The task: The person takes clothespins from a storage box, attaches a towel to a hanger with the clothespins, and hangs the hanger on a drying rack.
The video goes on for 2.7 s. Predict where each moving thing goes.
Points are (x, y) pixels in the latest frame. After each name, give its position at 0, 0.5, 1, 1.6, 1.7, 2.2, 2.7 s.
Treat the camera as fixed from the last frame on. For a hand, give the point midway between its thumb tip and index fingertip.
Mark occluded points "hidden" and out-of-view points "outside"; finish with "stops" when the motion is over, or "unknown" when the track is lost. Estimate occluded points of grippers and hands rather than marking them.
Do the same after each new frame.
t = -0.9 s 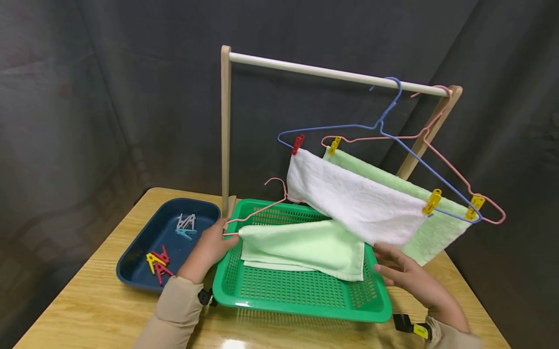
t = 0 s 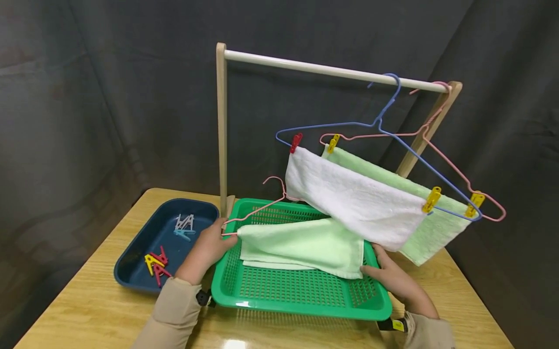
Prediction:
left hand: (233, 229) (233, 228) (233, 229) (199, 226) (194, 226) (176, 233) (172, 235)

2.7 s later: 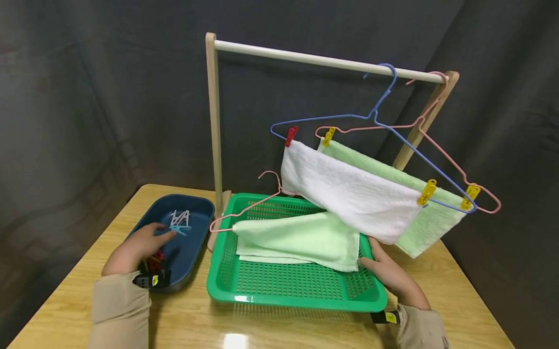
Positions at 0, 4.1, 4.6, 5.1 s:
left hand: (167, 232) (173, 249) unknown

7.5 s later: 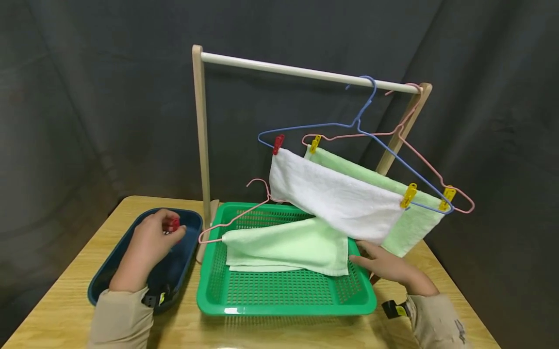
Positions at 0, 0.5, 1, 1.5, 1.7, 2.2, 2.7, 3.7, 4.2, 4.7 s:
pink wire hanger: (268, 201) (268, 201) (268, 201) (268, 201) (268, 201) (269, 200) (269, 200) (277, 188) (278, 183) (276, 172)
right hand: (354, 251) (352, 239) (330, 218) (304, 205) (297, 201) (291, 200) (292, 204) (299, 194) (301, 191) (305, 182)

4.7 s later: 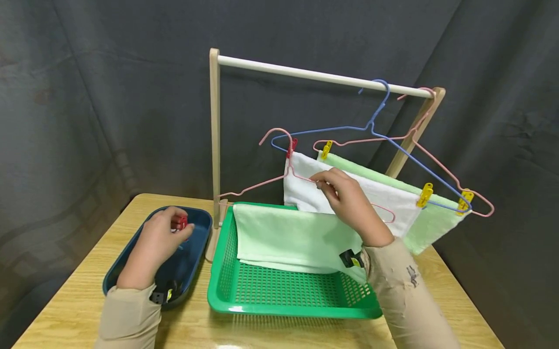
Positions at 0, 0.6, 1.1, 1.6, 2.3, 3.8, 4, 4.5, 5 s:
pink wire hanger: (289, 174) (307, 163) (324, 168) (346, 178) (339, 187) (331, 198) (330, 198) (328, 200) (324, 193)
light green towel: (299, 240) (305, 235) (307, 237) (307, 243) (303, 249) (293, 250) stops
red clothespin: (182, 222) (189, 213) (199, 202) (208, 207) (213, 213) (213, 214) (215, 212) (222, 213) (221, 214)
left hand: (189, 224) (196, 213) (199, 204) (207, 209) (212, 217) (215, 225) (216, 218) (222, 218) (223, 218)
right hand: (318, 183) (338, 174) (355, 182) (374, 194) (369, 202) (363, 210) (361, 211) (355, 212) (352, 205)

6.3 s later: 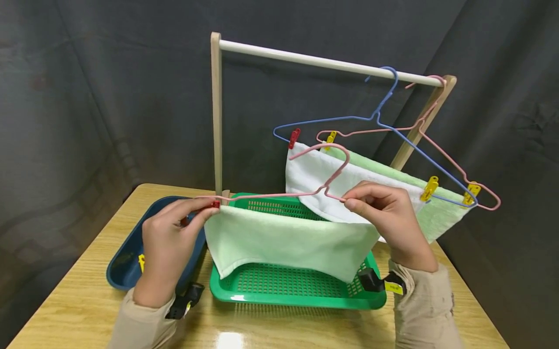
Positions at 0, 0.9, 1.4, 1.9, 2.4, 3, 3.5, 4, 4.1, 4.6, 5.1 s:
pink wire hanger: (322, 191) (325, 196) (326, 194) (327, 194) (324, 189) (315, 184) (311, 184) (310, 183) (311, 184) (319, 185) (323, 186)
red clothespin: (215, 205) (212, 218) (217, 218) (217, 217) (216, 213) (210, 212) (208, 210) (212, 216) (212, 218) (219, 218) (221, 221)
left hand: (216, 205) (216, 216) (220, 221) (222, 218) (220, 216) (215, 213) (212, 211) (204, 205) (202, 204) (200, 203) (198, 201)
right hand: (349, 204) (350, 208) (352, 205) (353, 204) (351, 202) (349, 205) (346, 201) (347, 201) (348, 201) (357, 201) (360, 204)

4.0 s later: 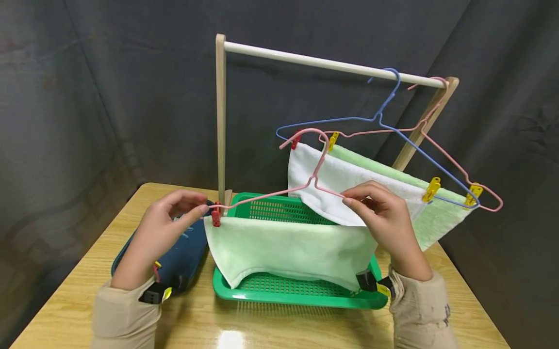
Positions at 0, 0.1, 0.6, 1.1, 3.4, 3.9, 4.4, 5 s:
pink wire hanger: (313, 183) (313, 184) (321, 185) (325, 187) (319, 191) (309, 196) (304, 193) (302, 197)
light green towel: (290, 249) (290, 249) (296, 250) (298, 251) stops
red clothespin: (216, 215) (216, 217) (223, 217) (225, 220) (224, 221) (226, 228) (227, 221) (227, 223)
left hand: (207, 204) (205, 203) (204, 202) (202, 200) (188, 233) stops
right hand: (349, 201) (350, 201) (359, 202) (362, 204) (356, 212) (357, 216) (356, 218) (362, 217)

